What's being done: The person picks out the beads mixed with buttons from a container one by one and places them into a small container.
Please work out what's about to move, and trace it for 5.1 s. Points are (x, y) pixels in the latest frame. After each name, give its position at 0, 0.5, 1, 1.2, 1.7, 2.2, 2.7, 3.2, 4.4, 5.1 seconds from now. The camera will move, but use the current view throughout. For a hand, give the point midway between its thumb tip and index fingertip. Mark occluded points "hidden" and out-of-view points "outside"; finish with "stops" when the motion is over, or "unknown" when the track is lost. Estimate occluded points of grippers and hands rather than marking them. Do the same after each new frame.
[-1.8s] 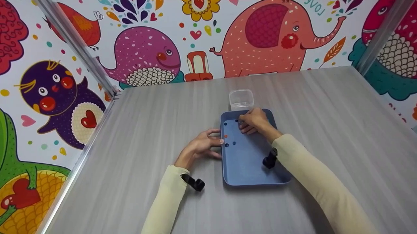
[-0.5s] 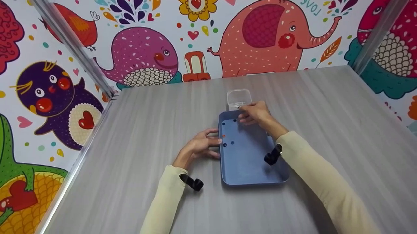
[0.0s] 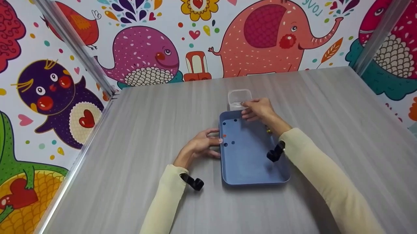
right hand: (243, 107) (246, 104) (247, 104) (247, 104) (248, 107) (249, 113) (248, 117) (248, 120) stops

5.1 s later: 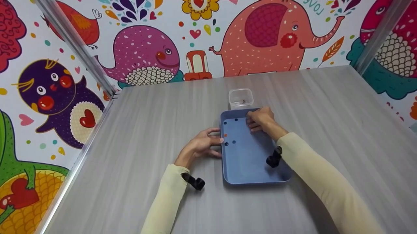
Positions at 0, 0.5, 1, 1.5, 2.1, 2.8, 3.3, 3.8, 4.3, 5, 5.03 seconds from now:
small dark bead: (246, 116) (246, 114) (246, 108) (246, 102) (247, 98) (249, 100) hidden hidden hidden hidden hidden
right hand: (249, 121) (247, 117) (248, 111) (247, 105) (249, 101) (250, 103) (251, 101) (260, 99) (279, 104) (274, 126) (274, 126)

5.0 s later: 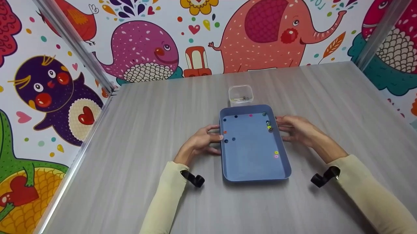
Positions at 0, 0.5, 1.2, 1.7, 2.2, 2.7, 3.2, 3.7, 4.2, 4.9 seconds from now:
left hand: (222, 134) (222, 135) (222, 135) (222, 135) (220, 129) (230, 130) (241, 128) (252, 123) (257, 120) (262, 119)
right hand: (274, 123) (276, 127) (277, 131) stops

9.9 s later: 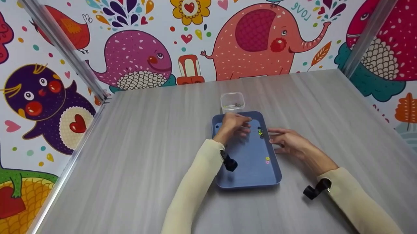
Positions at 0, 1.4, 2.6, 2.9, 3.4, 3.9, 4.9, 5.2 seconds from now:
small dark green bead: (251, 120) (240, 111) (233, 106) (233, 106) hidden hidden hidden hidden
left hand: (250, 123) (239, 113) (232, 108) (232, 108) (232, 108) (238, 109) (246, 121) (248, 123)

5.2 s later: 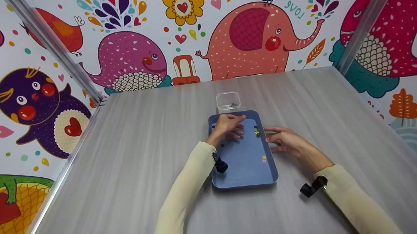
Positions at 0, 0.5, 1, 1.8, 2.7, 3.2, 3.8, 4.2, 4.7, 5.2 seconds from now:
small green bead: (256, 130) (256, 130) (256, 130) (255, 130) (255, 129) (253, 128) (249, 123) (245, 118) (239, 110) (229, 104)
left hand: (244, 122) (249, 127) (255, 130) (256, 132) (256, 133) (253, 131) (249, 127) (245, 122) (238, 113) (229, 108)

